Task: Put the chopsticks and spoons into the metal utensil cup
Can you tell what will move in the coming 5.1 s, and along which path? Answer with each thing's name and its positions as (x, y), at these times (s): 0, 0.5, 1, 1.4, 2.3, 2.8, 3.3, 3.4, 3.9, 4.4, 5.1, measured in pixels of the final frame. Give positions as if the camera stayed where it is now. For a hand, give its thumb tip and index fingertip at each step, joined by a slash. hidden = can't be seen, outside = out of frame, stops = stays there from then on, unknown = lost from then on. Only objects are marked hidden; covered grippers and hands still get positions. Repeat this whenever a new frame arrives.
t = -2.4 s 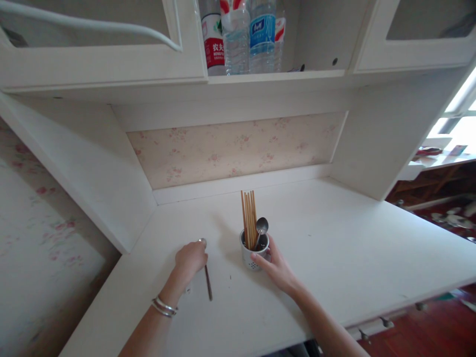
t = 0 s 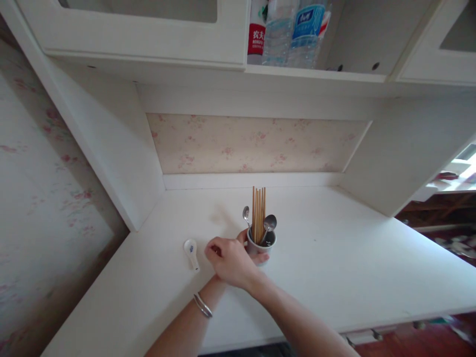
metal utensil cup: (260, 246) (256, 244) (268, 238) (256, 244) (259, 246) (298, 217) (315, 220) stops
large metal spoon: (269, 226) (269, 226) (269, 226) (269, 226) (269, 226) (309, 201) (327, 204) stops
small long-handled metal spoon: (248, 220) (248, 220) (248, 220) (248, 220) (248, 220) (290, 194) (310, 195) stops
white ceramic spoon: (191, 252) (196, 258) (223, 221) (262, 222) (256, 237) (297, 208) (314, 209) stops
bunch of wooden chopsticks: (258, 215) (258, 215) (258, 215) (258, 215) (258, 215) (301, 188) (320, 191) stops
left hand: (268, 259)/(253, 231) (266, 251)/(254, 231) (263, 252)/(253, 234) (269, 254)/(256, 230) (268, 258)/(256, 228) (257, 254)/(252, 242) (257, 249)/(254, 252) (257, 248)/(254, 252) (256, 250)/(253, 252) (254, 246)/(252, 244) (242, 253)/(253, 243)
right hand: (210, 250)/(206, 253) (192, 251)/(193, 248) (228, 214)/(226, 219) (265, 217)/(263, 222) (254, 251)/(264, 227) (293, 216)/(302, 206) (310, 216)/(321, 209) (309, 217)/(321, 209) (309, 222)/(335, 209) (272, 243)/(271, 239) (240, 239)/(234, 250)

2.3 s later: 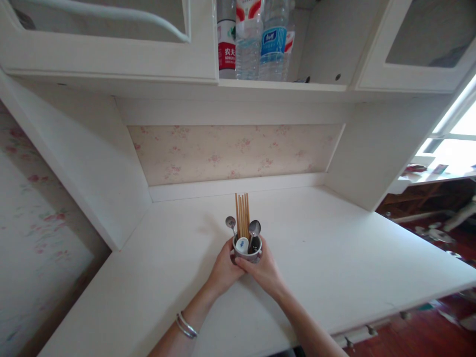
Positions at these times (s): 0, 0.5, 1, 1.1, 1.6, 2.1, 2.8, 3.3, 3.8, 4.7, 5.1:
metal utensil cup: (247, 254) (285, 221) (301, 221) stops
large metal spoon: (254, 232) (293, 204) (310, 205) stops
small long-handled metal spoon: (233, 228) (274, 198) (293, 197) stops
white ceramic spoon: (242, 245) (281, 212) (299, 211) stops
bunch of wooden chopsticks: (242, 218) (282, 192) (302, 193) stops
left hand: (254, 266)/(243, 236) (245, 262)/(241, 250) (245, 257)/(243, 260) (245, 257)/(243, 261) (244, 259)/(242, 261) (242, 255)/(240, 252) (230, 263)/(241, 251) stops
right hand: (240, 260)/(250, 234) (278, 220)/(288, 209) (296, 219)/(306, 210) (294, 219)/(306, 210) (295, 224)/(318, 209) (259, 250)/(258, 245) (227, 249)/(223, 260) stops

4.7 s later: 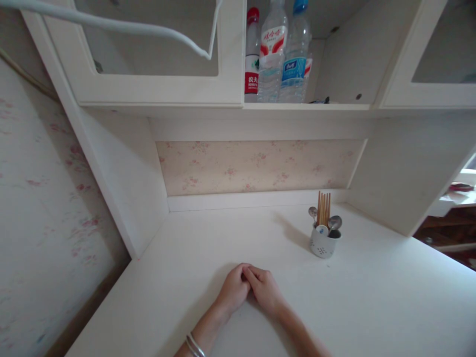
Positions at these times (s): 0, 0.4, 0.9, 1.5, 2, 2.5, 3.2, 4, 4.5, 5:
left hand: (249, 283)/(258, 272) (249, 284)/(258, 272) (248, 283)/(258, 272) (249, 283)/(258, 271) (249, 283)/(258, 272) (250, 282)/(258, 272) (250, 281)/(258, 272) (249, 283)/(258, 271) (255, 272)/(254, 267) (257, 271)/(253, 263)
right hand: (245, 267)/(239, 280) (245, 267)/(239, 280) (245, 267)/(240, 281) (245, 267)/(237, 273) (245, 266)/(237, 274) (244, 267)/(236, 275) (244, 266)/(236, 276) (244, 267)/(238, 277) (311, 247)/(320, 249) (313, 242)/(330, 235)

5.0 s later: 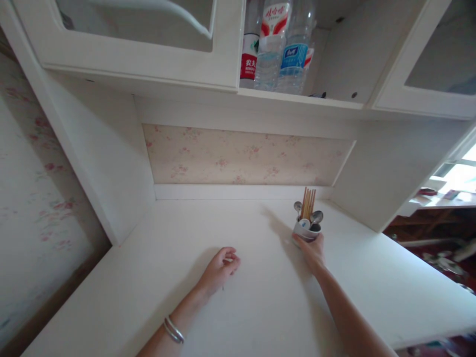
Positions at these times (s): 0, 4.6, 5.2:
metal utensil cup: (306, 234) (215, 203) (216, 205)
large metal spoon: (315, 219) (185, 211) (185, 211)
small long-handled metal spoon: (298, 210) (194, 215) (194, 215)
white ceramic spoon: (304, 224) (178, 206) (178, 206)
bunch of wooden chopsticks: (307, 206) (180, 219) (180, 219)
left hand: (239, 260)/(236, 253) (200, 244)/(201, 245) (211, 247)/(212, 246)
right hand: (295, 235)/(310, 229) (211, 212)/(222, 198) (218, 264)/(220, 273)

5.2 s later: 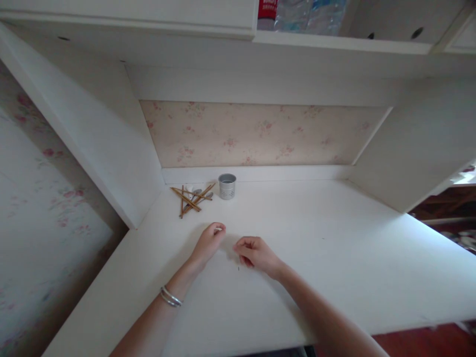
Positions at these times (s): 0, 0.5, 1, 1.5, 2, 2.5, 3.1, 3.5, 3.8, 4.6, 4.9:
left hand: (226, 230)/(227, 229) (246, 237)/(249, 240) stops
right hand: (235, 247)/(237, 255) (240, 255)/(244, 261) stops

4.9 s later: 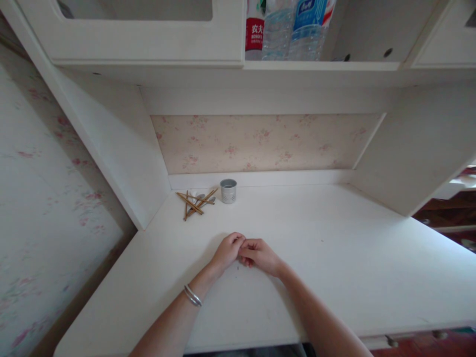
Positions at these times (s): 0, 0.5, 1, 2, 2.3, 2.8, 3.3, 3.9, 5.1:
metal utensil cup: (228, 192) (228, 192) (228, 192) (228, 192) (228, 192) (228, 191) (248, 208) (259, 232) (249, 238)
large metal spoon: (199, 199) (199, 199) (204, 211) (212, 235) (212, 235) (208, 241) stops
small long-handled metal spoon: (207, 202) (207, 202) (212, 199) (223, 238) (225, 240) (222, 244) stops
white ceramic spoon: (193, 194) (193, 194) (196, 205) (202, 227) stops
bunch of wooden chopsticks: (195, 207) (195, 207) (199, 203) (206, 247) (208, 249) (207, 254) stops
single wooden chopstick: hidden hidden hidden (223, 249) (219, 254) (210, 246) (210, 246) (210, 246) (233, 203)
left hand: (244, 238)/(247, 242) (228, 217)/(230, 220) (208, 196)/(204, 193) (217, 241)/(213, 230) (218, 239)/(214, 232) (204, 235)/(203, 232) (199, 238)/(197, 236) stops
right hand: (239, 251)/(242, 257) (237, 250)/(239, 257) (236, 251)/(236, 259) (235, 254)/(235, 260) (237, 224)/(236, 228) (229, 193)/(230, 190) (253, 209)/(251, 208) (269, 239)/(263, 233) (233, 205)/(230, 207)

